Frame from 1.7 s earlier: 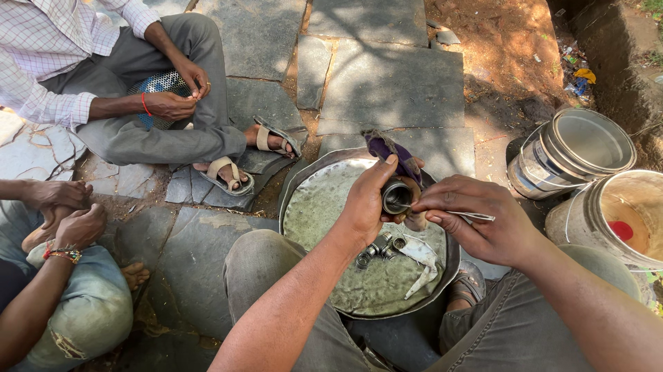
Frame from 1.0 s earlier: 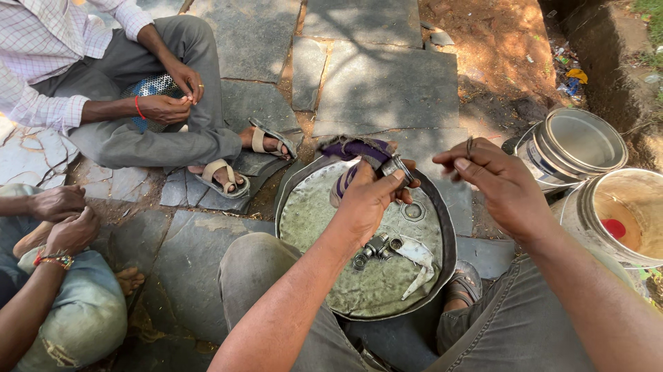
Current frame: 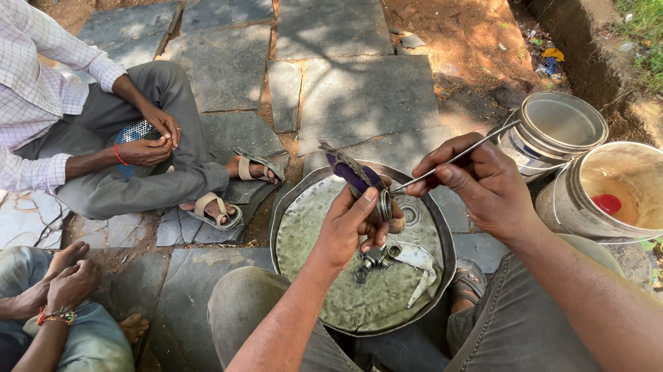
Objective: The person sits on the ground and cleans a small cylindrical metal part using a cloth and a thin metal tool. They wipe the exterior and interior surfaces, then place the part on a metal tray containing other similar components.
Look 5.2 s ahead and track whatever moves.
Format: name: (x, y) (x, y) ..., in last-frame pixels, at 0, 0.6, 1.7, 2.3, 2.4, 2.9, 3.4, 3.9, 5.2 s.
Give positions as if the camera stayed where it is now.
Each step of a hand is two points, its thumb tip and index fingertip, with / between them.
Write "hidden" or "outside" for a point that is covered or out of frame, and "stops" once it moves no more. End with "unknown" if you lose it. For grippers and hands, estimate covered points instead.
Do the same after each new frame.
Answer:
thin metal tool: (456, 157) (444, 163) (443, 213) (448, 191) (443, 183) (447, 192) (440, 223) (425, 242) (391, 198)
right hand: (446, 168)/(437, 162) (429, 183)/(422, 175) (407, 218)/(407, 209) (410, 206)/(408, 195) (411, 200)/(410, 191) (411, 209)/(412, 197) (401, 225)/(401, 214) (393, 238)/(394, 229) (394, 230)/(382, 194)

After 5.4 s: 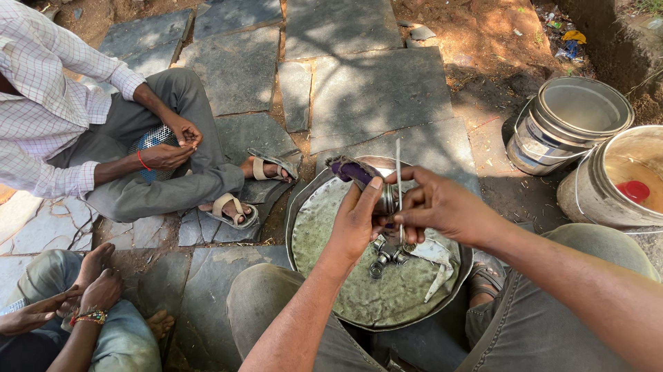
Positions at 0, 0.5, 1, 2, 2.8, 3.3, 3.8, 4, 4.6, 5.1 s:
purple cloth: (356, 173) (360, 174) (361, 175) (361, 176) (361, 178) (364, 178) (368, 179) (368, 178) (365, 178) (355, 175)
thin metal tool: (399, 189) (447, 162) (446, 163) (446, 170) (439, 195) (444, 169) (443, 159) (443, 156) (444, 162) (431, 220)
left hand: (375, 181)/(384, 184) (377, 184)/(384, 191) (380, 183)/(386, 192) (380, 185)/(386, 195) (378, 184)/(384, 197) (381, 188)/(387, 199) (382, 190)/(389, 191) (383, 190)/(391, 191) (383, 189)/(389, 195) (369, 180)/(378, 194)
right hand: (399, 215)/(391, 185) (415, 185)/(423, 173) (412, 187)/(423, 176) (411, 192)/(421, 180) (403, 213)/(409, 202) (408, 197)/(418, 184) (414, 186)/(420, 179) (415, 182)/(420, 177) (412, 188)/(421, 179) (397, 223)/(402, 210)

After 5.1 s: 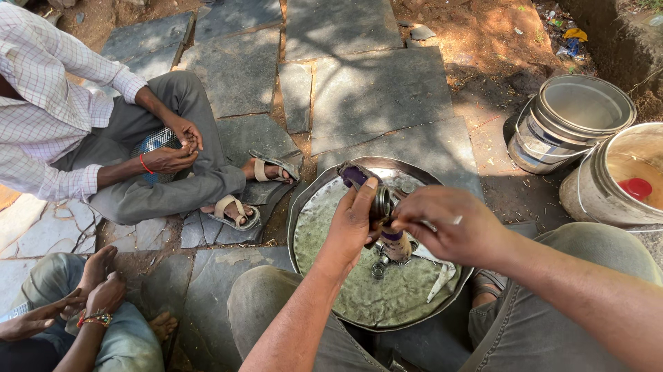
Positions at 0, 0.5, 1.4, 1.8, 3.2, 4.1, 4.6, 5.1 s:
cylindrical metal part: (381, 204) (385, 209) (391, 212) (387, 209) (384, 209) (386, 208) (392, 214) (395, 215)
purple cloth: (357, 178) (366, 181) (368, 179) (363, 177) (362, 182) (361, 178) (368, 180) (371, 181)
thin metal tool: (432, 223) (414, 190) (416, 173) (447, 157) (439, 216) (441, 169) (433, 161) (428, 161)
left hand: (371, 182)/(379, 196) (378, 186)/(389, 204) (386, 191)/(393, 201) (382, 189)/(388, 197) (379, 187)/(387, 203) (383, 186)/(388, 198) (399, 197)/(392, 202) (409, 208)/(395, 209)
right hand: (399, 225)/(403, 212) (401, 208)/(401, 194) (400, 204)/(399, 199) (428, 174)/(424, 171) (403, 225)/(404, 212) (415, 193)/(413, 184) (413, 186)/(410, 180) (410, 192)/(408, 184)

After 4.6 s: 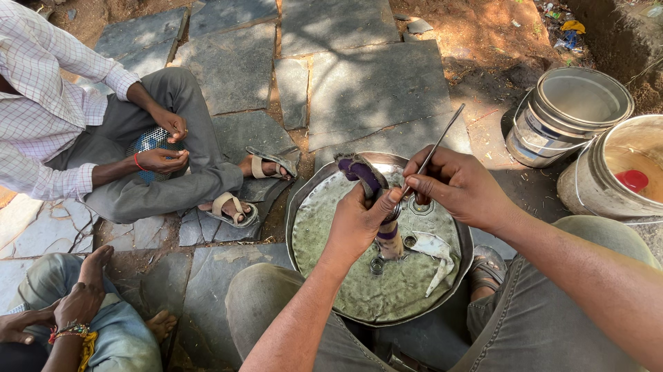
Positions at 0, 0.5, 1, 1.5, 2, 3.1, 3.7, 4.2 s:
cylindrical metal part: (392, 209) (395, 210) (395, 213) (395, 214) (401, 207) (405, 216) (398, 200) (376, 178)
purple cloth: (366, 176) (369, 177) (377, 182) (376, 178) (369, 177) (376, 184) (362, 177) (341, 175)
left hand: (398, 192)/(391, 197) (409, 202)/(394, 204) (408, 206)/(398, 204) (402, 202)/(399, 201) (412, 218)/(397, 191) (407, 233)/(399, 204) (401, 223)/(392, 185) (377, 187)/(369, 167)
right hand: (412, 180)/(409, 175) (409, 186)/(407, 178) (413, 177)/(413, 176) (413, 178)/(414, 177) (414, 174)/(413, 173) (415, 180)/(418, 175) (418, 167)/(413, 172) (418, 178)/(411, 177)

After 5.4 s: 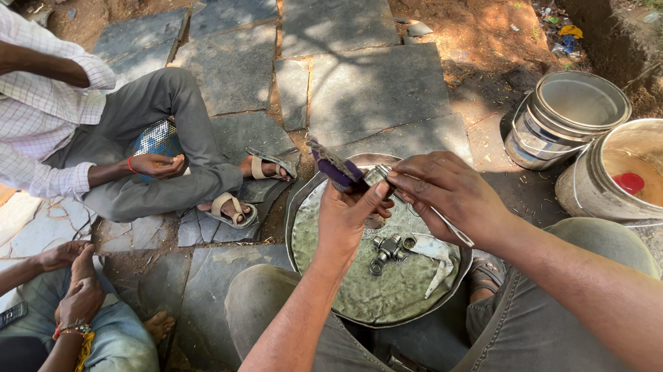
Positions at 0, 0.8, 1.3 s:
thin metal tool: (435, 212) (443, 261) (440, 250)
left hand: (381, 185)/(370, 174) (358, 173)/(351, 180) (372, 183)/(357, 183)
right hand: (412, 200)/(393, 177) (412, 225)/(384, 202) (418, 228)/(385, 203)

